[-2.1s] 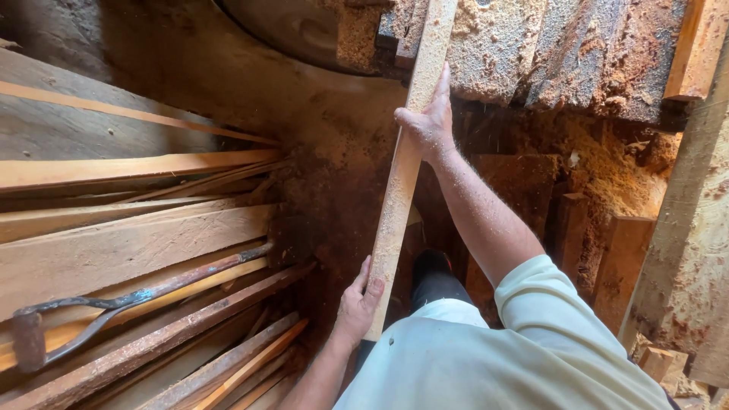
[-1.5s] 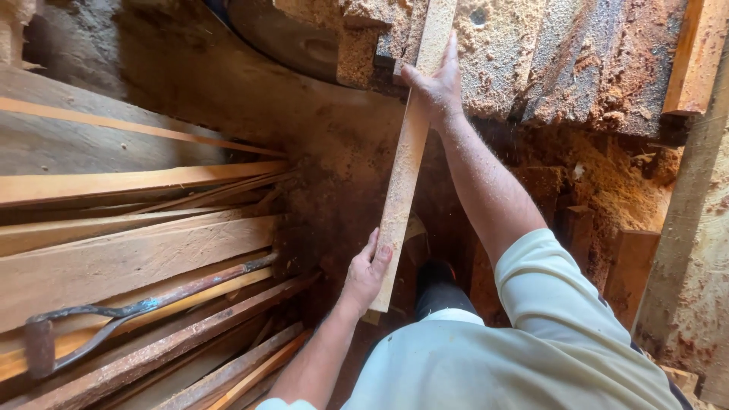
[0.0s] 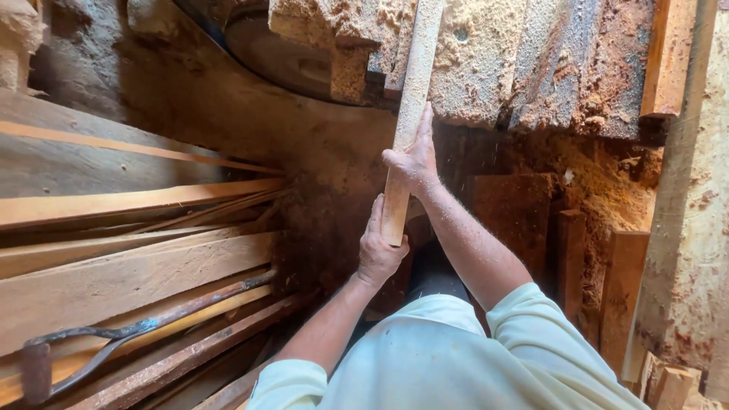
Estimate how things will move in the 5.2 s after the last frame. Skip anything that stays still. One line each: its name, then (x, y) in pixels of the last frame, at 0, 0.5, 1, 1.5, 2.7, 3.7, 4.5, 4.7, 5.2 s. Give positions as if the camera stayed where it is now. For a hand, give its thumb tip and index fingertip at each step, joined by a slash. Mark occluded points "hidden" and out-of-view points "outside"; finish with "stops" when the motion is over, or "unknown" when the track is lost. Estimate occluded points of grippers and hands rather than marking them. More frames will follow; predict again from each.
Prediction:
pale narrow wooden plank: (417, 80) (426, 45) (425, 43) (428, 33) outside outside outside outside outside
left hand: (407, 242)/(381, 199) (417, 198)/(391, 152) (421, 171)/(391, 123) (400, 154)/(393, 130) (410, 88)/(413, 54) outside/(408, 4) outside/(400, 10) outside/(402, 5) outside/(398, 6)
right hand: (388, 158)/(432, 103) (394, 111)/(441, 58) (390, 96)/(438, 56) (387, 123)/(432, 91) (418, 38)/(442, 25) outside outside outside outside

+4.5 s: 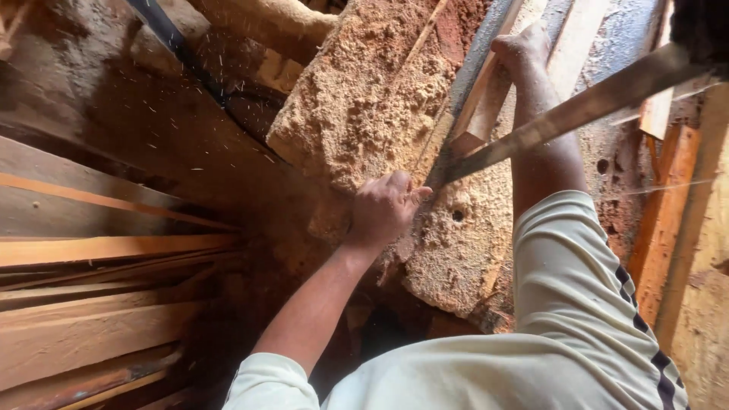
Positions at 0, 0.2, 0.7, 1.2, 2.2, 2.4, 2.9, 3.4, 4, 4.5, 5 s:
pale narrow wooden plank: (501, 63) (556, 37) (604, 192) outside outside outside outside outside outside outside outside
left hand: (432, 192)/(405, 196) (432, 186)/(408, 187) (427, 209)/(403, 200) outside outside outside outside outside outside outside outside
right hand: (502, 50)/(523, 42) (524, 55)/(542, 57) (618, 211)/(603, 237) outside outside outside outside outside outside unknown

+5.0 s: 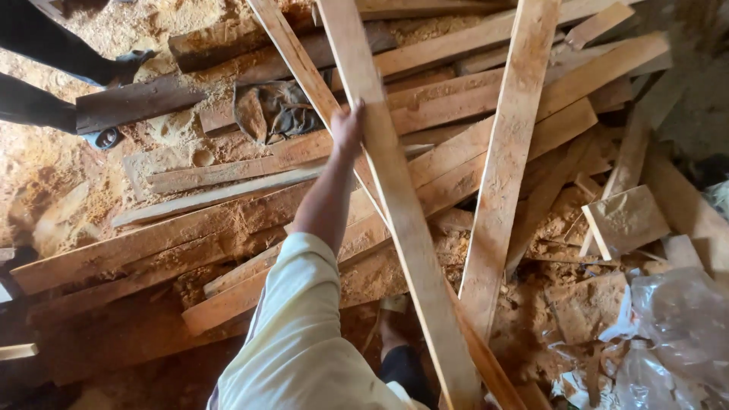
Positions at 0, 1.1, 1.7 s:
pale narrow wooden plank: (382, 142) (407, 141) (407, 141)
long orange-tan wooden plank: (325, 105) (331, 142) (335, 192)
left hand: (362, 97)/(364, 111) (291, 359)/(288, 366) (365, 255)/(352, 249)
right hand: (484, 393)/(479, 379) (394, 262)/(413, 253) (424, 394)/(418, 392)

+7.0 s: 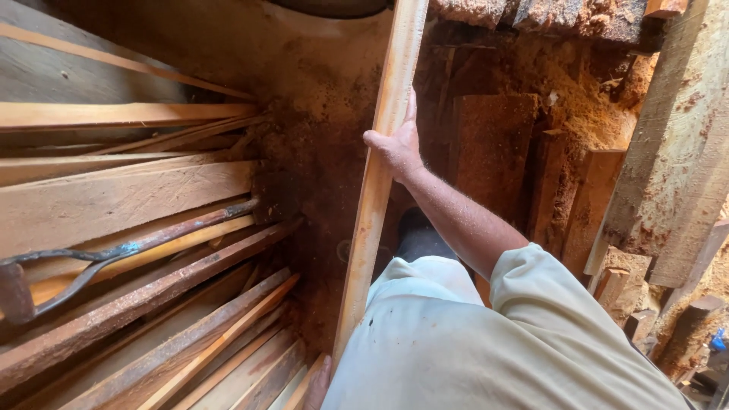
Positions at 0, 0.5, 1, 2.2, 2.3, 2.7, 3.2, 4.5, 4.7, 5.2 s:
long orange-tan wooden plank: (384, 148) (386, 138) (387, 133) (388, 126) (389, 125) (389, 117) (391, 110) (395, 87) (397, 82) (399, 64)
right hand: (364, 134)/(412, 84) (365, 130)/(413, 81) (368, 124)/(417, 75) (374, 96)/(420, 50) (375, 94)/(420, 48) (377, 84)/(422, 38) (380, 71)/(426, 25) (384, 35)/outside (386, 29)/outside (389, 5)/outside

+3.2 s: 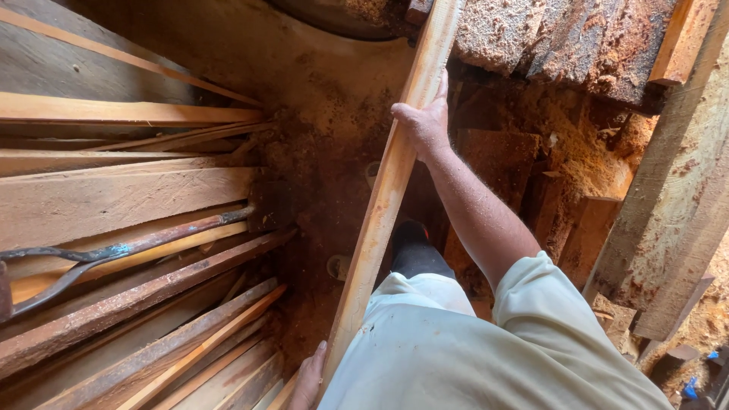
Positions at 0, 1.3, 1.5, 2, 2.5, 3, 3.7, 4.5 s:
long orange-tan wooden plank: (402, 142) (409, 121) (411, 116) (415, 100) (416, 98) (418, 97) (424, 82) (427, 67)
left hand: (324, 341)/(341, 354) (331, 318)/(347, 342) (332, 313)/(348, 339) (337, 299)/(354, 324) (338, 323)/(344, 305) (352, 312)/(349, 300) (356, 298)/(353, 287) (358, 280)/(361, 273)
right hand: (396, 105)/(445, 66) (404, 72)/(455, 36) (406, 66)/(457, 31) (412, 43)/(463, 8) (393, 100)/(445, 61) (392, 129)/(439, 82) (398, 112)/(447, 64) (403, 88)/(454, 42)

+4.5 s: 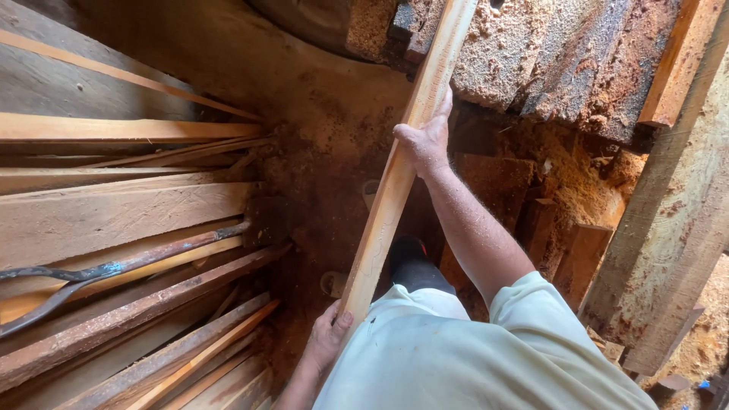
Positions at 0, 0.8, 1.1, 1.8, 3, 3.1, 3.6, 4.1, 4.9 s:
long orange-tan wooden plank: (424, 108) (429, 96) (429, 90) (435, 69) (400, 163) (402, 158) (405, 152) (408, 145) (414, 134)
left hand: (349, 313)/(353, 302) (356, 295)/(358, 288) (358, 288)/(362, 283) (364, 266)/(369, 267) (320, 401)/(315, 389) (321, 397)/(316, 385) (324, 383)/(318, 373) (328, 373)/(326, 360) (337, 355)/(336, 345)
right hand: (400, 127)/(451, 84) (407, 105)/(460, 64) (411, 97)/(463, 56) (418, 74)/(471, 29) (341, 259)/(391, 223) (342, 260)/(392, 223) (349, 247)/(399, 210) (358, 227)/(393, 196) (366, 197)/(404, 167)

